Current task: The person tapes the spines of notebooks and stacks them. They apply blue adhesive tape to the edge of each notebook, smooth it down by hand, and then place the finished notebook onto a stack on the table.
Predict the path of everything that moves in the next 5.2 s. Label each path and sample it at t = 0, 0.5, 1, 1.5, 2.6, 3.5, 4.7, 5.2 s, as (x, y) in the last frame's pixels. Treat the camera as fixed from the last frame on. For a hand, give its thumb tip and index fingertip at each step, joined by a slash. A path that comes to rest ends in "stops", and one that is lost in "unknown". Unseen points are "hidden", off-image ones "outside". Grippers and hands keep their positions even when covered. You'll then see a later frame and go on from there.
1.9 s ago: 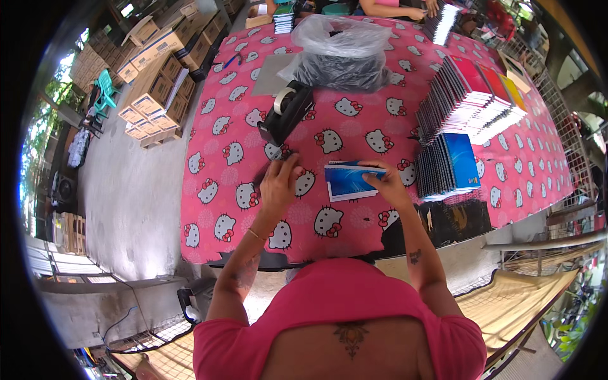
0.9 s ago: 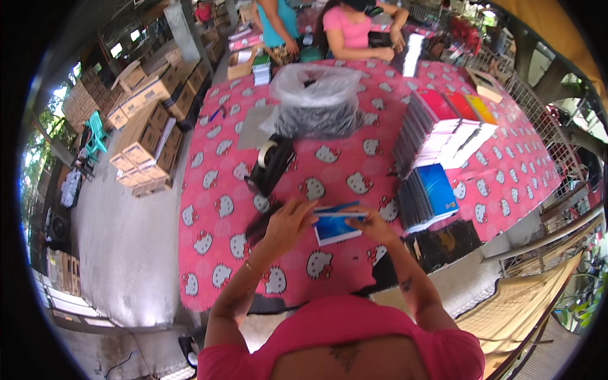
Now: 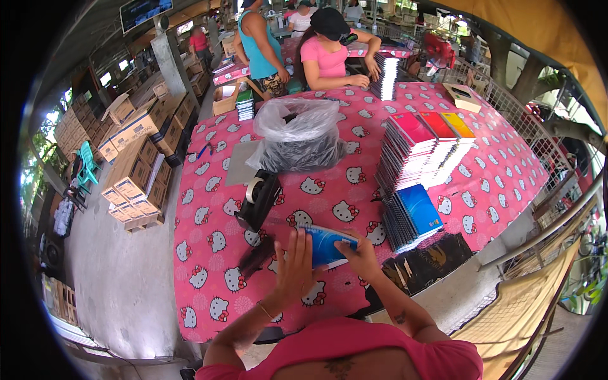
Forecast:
blue notebook: (326, 245) (331, 245) (327, 246) (325, 246) (326, 247) (423, 199) (421, 209) (421, 209)
blue notebook: hidden hidden hidden hidden hidden (340, 250) (325, 253) (329, 249)
black spiral coil: (296, 225) (311, 226) (311, 236) (323, 238) (319, 237) (408, 206) (408, 214) (408, 214)
left hand: (326, 262)/(306, 233) (332, 265)/(313, 232) (333, 250)/(320, 220) (339, 262)/(328, 233) (338, 246)/(337, 239) (416, 187)/(417, 175) (314, 264)/(307, 250) (270, 248)/(267, 239)
right hand: (336, 243)/(333, 231) (340, 245)/(334, 235) (333, 250)/(328, 240) (331, 251)/(327, 244) (350, 247)/(346, 240) (432, 196)/(430, 177) (335, 249)/(335, 236) (338, 247)/(332, 238)

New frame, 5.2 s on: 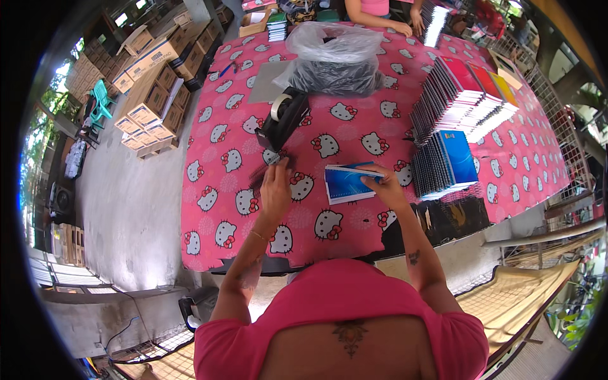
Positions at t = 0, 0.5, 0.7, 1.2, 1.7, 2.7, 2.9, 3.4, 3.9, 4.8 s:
black spiral coil: hidden hidden (277, 173) (297, 171) (305, 166) (321, 149) (328, 144) (338, 157) (347, 160) (348, 165)
left hand: (288, 171)/(287, 160) (304, 182)/(302, 169) (297, 181)/(294, 175) (313, 173)/(314, 165) (317, 166)/(314, 164) (349, 181)/(333, 146) (352, 190)/(336, 154) (359, 178)/(343, 137) (368, 167)/(355, 125) (364, 179)/(361, 157)

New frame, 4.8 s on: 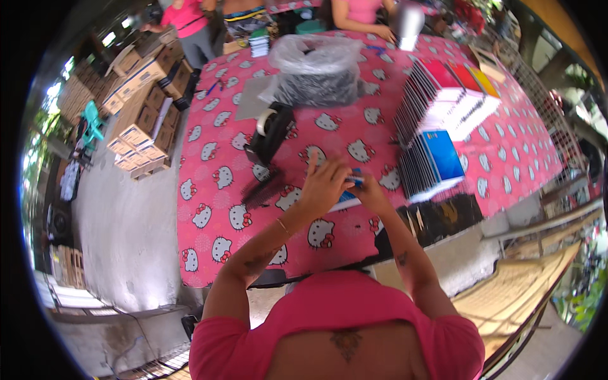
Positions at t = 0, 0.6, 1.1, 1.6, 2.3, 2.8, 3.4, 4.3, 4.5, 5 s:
blue notebook: (342, 185) (338, 189) (341, 189) (441, 148) (440, 154) stops
blue notebook: hidden hidden hidden (352, 185) (341, 189) (345, 187) (336, 189) stops
black spiral coil: (334, 174) (328, 174) (332, 172) (429, 151) (427, 158) stops
black spiral coil: hidden hidden hidden hidden hidden hidden hidden hidden (264, 181) (286, 179)
left hand: (351, 187)/(346, 165) (343, 178)/(342, 171) (342, 179)/(341, 173) (422, 156)/(435, 152) (341, 209)/(341, 195) (338, 193)/(343, 182) (320, 190)/(324, 169) (275, 188)/(273, 180) (278, 183)/(277, 171) (303, 178)/(302, 176)
right hand: (345, 184)/(343, 177) (351, 181)/(350, 167) (354, 181)/(357, 177) (442, 182)/(459, 150) (413, 209)/(414, 183) (352, 191)/(355, 165) (342, 185)/(344, 175) (345, 183)/(341, 172) stops

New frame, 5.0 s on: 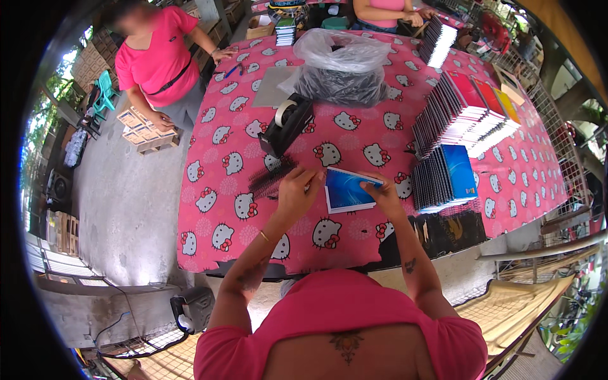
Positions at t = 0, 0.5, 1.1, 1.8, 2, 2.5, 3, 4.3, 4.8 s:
blue notebook: (351, 187) (349, 188) (355, 189) (360, 182) (365, 180) (356, 190) (363, 190) (347, 185) (345, 182)
black spiral coil: (302, 174) (309, 169) (318, 174) (336, 158) (343, 160) (343, 171) (354, 178) (347, 173) (338, 170)
left hand: (320, 175)/(319, 172) (322, 175)/(324, 167) (333, 181)/(331, 171) (353, 201)/(340, 165) (361, 191)/(348, 153) (363, 193)/(351, 152) (370, 200)/(361, 159) (361, 214)/(359, 182) (365, 211)/(364, 181)
right hand: (362, 184)/(358, 174) (362, 191)/(359, 181) (366, 193)/(364, 182) (368, 185)/(367, 176) (375, 185)/(375, 176) (369, 187)/(369, 182) (367, 189)/(366, 180) (358, 189)/(354, 181) (354, 188)/(350, 180)

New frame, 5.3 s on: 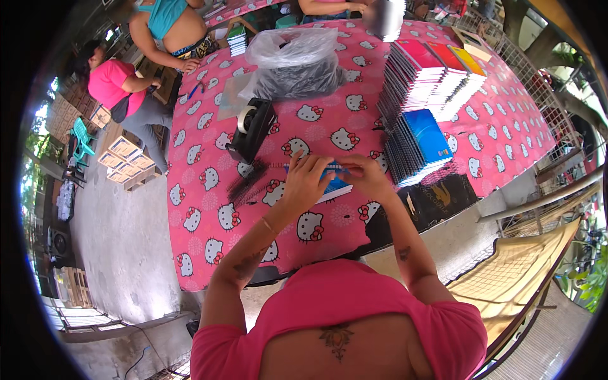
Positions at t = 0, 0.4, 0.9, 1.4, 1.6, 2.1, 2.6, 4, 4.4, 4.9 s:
blue notebook: (321, 178) (323, 178) (409, 132) (462, 113) (460, 111) (430, 133) stops
blue notebook: hidden hidden (308, 178) (308, 178) (308, 178) (308, 178) (316, 181) (331, 175) (330, 179) (325, 183)
black spiral coil: (309, 167) (311, 167) (409, 132) (452, 109) (454, 113) (438, 132) hidden hidden hidden hidden
left hand: (331, 171)/(331, 161) (329, 175)/(329, 165) (392, 138)/(391, 122) (448, 102)/(447, 85) (447, 103)/(447, 86) (417, 128)/(413, 115) (326, 195)/(330, 184) (321, 174)/(324, 160) (312, 180)/(314, 162) (260, 193)/(258, 186)
right hand: (340, 171)/(337, 160) (345, 173)/(341, 168) (405, 155)/(416, 125) (450, 120)/(455, 92) (456, 115)/(460, 86) (437, 131)/(434, 117) (445, 127)/(443, 111) (339, 178)/(341, 156) (336, 177)/(339, 164) (334, 181)/(330, 170)

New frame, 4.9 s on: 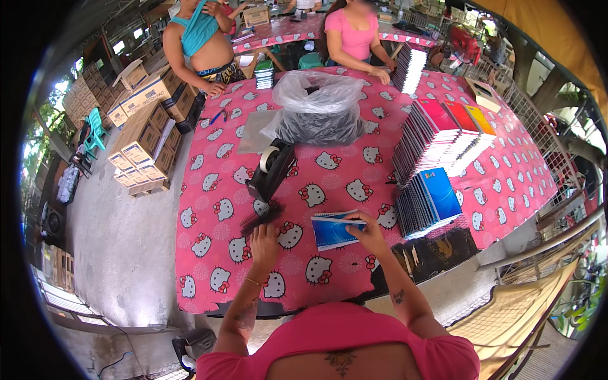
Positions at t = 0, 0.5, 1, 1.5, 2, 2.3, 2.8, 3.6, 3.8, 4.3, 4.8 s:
black spiral coil: hidden hidden hidden (286, 219) (294, 221) (294, 216) (303, 213) (319, 215) (325, 217) (332, 218) (330, 218)
left hand: (274, 231)/(273, 224) (317, 227)/(314, 211) (318, 226)/(314, 210) (295, 218)/(296, 211) (308, 220)/(308, 216) (310, 220)/(309, 214) (317, 224)/(315, 214) (337, 239)/(324, 210) (339, 240)/(327, 211) (344, 246)/(335, 216) (348, 246)/(342, 217)

